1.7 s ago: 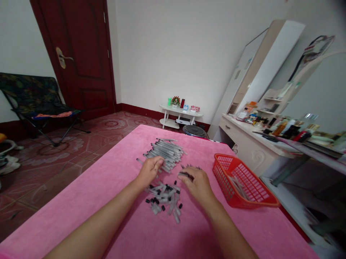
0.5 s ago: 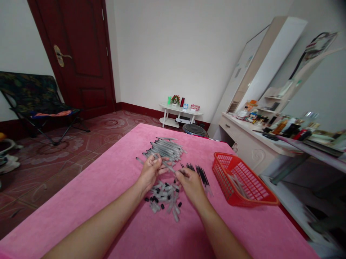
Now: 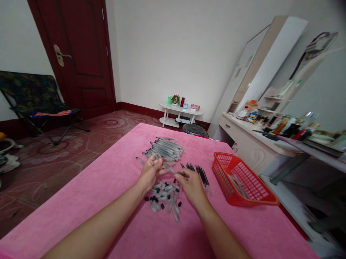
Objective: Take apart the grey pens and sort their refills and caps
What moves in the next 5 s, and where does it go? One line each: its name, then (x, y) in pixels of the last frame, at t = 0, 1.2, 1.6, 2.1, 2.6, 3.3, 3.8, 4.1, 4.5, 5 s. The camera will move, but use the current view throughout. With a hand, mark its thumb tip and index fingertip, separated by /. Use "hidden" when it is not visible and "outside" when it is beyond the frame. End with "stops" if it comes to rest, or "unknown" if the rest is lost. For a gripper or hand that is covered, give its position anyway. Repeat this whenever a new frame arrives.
grey pen barrel: (167, 166) (167, 166) (164, 166) (165, 167) (142, 152) (172, 168) (235, 166) hidden hidden hidden
grey pen barrel: hidden hidden hidden hidden (149, 167) (149, 167) (149, 167) (153, 171) (166, 167) (176, 178)
black ink refill: hidden hidden hidden (173, 175) (184, 179) hidden hidden hidden hidden hidden
clear pen cap: hidden hidden hidden hidden hidden hidden hidden hidden (171, 169) (178, 178)
right hand: (176, 175)/(176, 178) (176, 173)/(176, 179) (177, 180)/(180, 180) (172, 177)/(173, 182) (196, 191)/(195, 198) (180, 179)/(180, 182) (237, 168)/(241, 173) (211, 171)/(212, 175) (177, 178)/(176, 171) (175, 177)/(180, 187)

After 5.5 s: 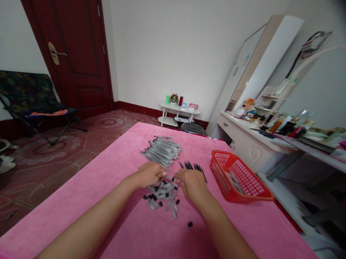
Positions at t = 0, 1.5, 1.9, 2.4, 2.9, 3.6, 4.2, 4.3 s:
grey pen barrel: (163, 175) (165, 165) (165, 165) (164, 166) (159, 163) (150, 156) (196, 153) (220, 154)
left hand: (166, 174)/(158, 179) (163, 158)/(159, 158) (163, 158)/(159, 158) (163, 159)/(160, 158) (160, 157)/(157, 156) (151, 150)/(150, 152) (164, 160)/(164, 158) (157, 162)/(159, 159)
right hand: (179, 180)/(178, 183) (174, 174)/(175, 174) (174, 174)/(175, 174) (175, 173)/(174, 179) (173, 182)/(173, 179) (196, 181)/(201, 184) (200, 164)/(199, 160) (220, 158)/(221, 157)

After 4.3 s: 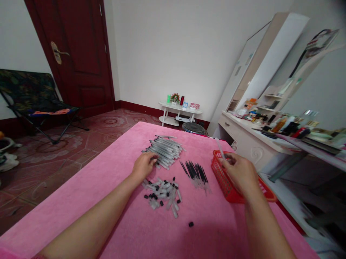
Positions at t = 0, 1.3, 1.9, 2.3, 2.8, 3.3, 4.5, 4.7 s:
grey pen barrel: hidden (171, 176) (159, 165) (163, 162) (166, 164) stops
left hand: (158, 161)/(159, 158) (169, 175)/(172, 176) (163, 161)/(162, 166) (162, 155)/(160, 153) (164, 156)/(160, 155) stops
right hand: (221, 158)/(222, 157) (175, 177)/(180, 185) (177, 181)/(178, 183) (171, 174)/(171, 183) (175, 172)/(175, 179) (175, 173)/(176, 174) (174, 173)/(174, 177) (173, 176)/(175, 176)

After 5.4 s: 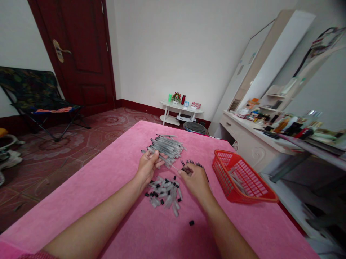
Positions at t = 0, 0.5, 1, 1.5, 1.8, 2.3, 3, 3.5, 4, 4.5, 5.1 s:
grey pen barrel: (165, 162) (164, 163) (161, 158) (199, 150) (228, 163) hidden hidden hidden hidden hidden hidden
grey pen barrel: hidden hidden hidden hidden (155, 162) (154, 161) (172, 171) (152, 159) (163, 159) (168, 162) (167, 162)
black ink refill: hidden (176, 184) (190, 172) hidden hidden hidden hidden hidden hidden hidden hidden
clear pen cap: hidden hidden hidden hidden (158, 165) (159, 164) (179, 174) (193, 163) hidden hidden hidden
left hand: (161, 152)/(158, 153) (162, 152)/(160, 153) (160, 151)/(159, 152) (163, 154)/(164, 153) (153, 159)/(155, 158) (155, 163)/(159, 162) (172, 172)/(176, 170) (155, 153)/(156, 158) (161, 151)/(158, 150) (165, 154)/(161, 154) (165, 155)/(161, 155)
right hand: (180, 172)/(183, 175) (172, 183)/(176, 189) (190, 174)/(193, 177) (203, 162)/(204, 166) (231, 163)/(235, 167) (177, 185)/(174, 186) (177, 171)/(180, 181) (188, 165)/(187, 170) (173, 174)/(171, 179) (177, 169)/(176, 178) (177, 171)/(176, 173)

